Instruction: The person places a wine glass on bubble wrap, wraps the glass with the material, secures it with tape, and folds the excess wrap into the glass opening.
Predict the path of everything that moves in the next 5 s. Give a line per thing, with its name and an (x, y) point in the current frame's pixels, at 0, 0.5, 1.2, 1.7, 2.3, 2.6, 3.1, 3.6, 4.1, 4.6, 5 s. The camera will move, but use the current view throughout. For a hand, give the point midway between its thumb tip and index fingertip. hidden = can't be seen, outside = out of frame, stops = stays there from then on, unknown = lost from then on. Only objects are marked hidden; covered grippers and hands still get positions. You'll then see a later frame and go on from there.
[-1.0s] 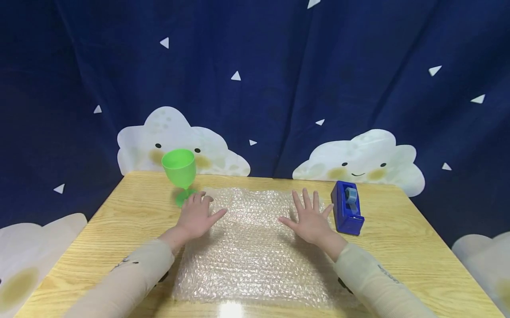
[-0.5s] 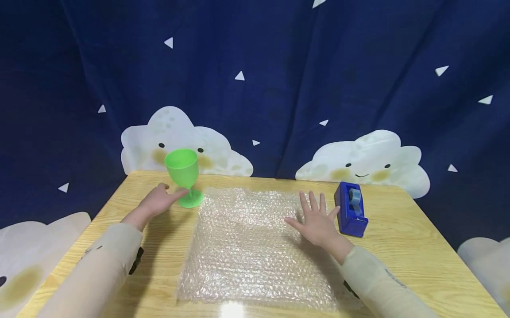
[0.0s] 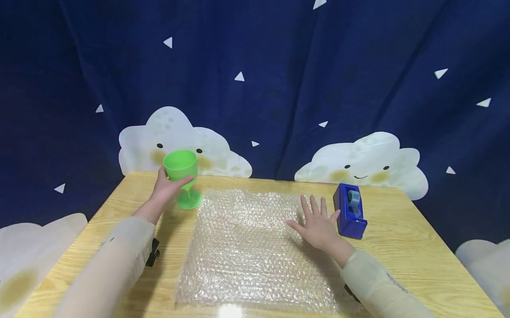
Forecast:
green plastic wine glass: (184, 177) (179, 174) (173, 162) (186, 163) (230, 174) (256, 189) (281, 208) (291, 218) (298, 224) (294, 225) (292, 225)
clear bubble wrap sheet: (265, 241) (265, 241) (266, 242) (259, 237) (250, 223) stops
left hand: (181, 169) (174, 164) (168, 150) (182, 150) (227, 161) (256, 173) (280, 189) (289, 201) (296, 210) (288, 209) (284, 208)
right hand: (297, 207) (313, 215) (339, 245) (330, 239) (319, 226) (319, 225) (321, 226) (321, 226) (321, 227) (320, 227) (318, 221)

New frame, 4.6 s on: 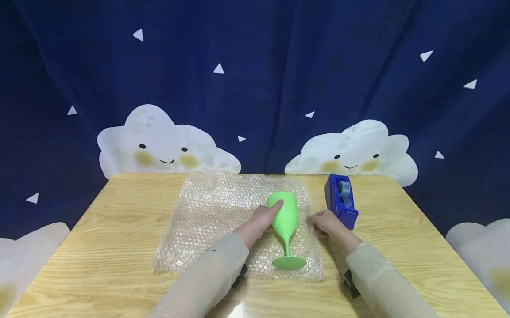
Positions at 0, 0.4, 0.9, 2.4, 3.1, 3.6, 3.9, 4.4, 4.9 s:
green plastic wine glass: (284, 223) (283, 222) (282, 222) (275, 223) (270, 222) stops
left hand: (278, 206) (275, 205) (271, 203) (270, 200) (261, 198) stops
right hand: (312, 222) (310, 216) (309, 209) (290, 206) (279, 208) stops

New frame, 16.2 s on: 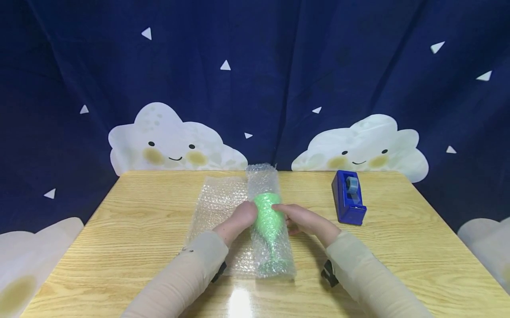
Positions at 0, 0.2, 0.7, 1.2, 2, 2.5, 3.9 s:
left hand: (252, 202) (249, 200) (252, 208) (268, 208) (264, 205) (260, 203) (252, 208)

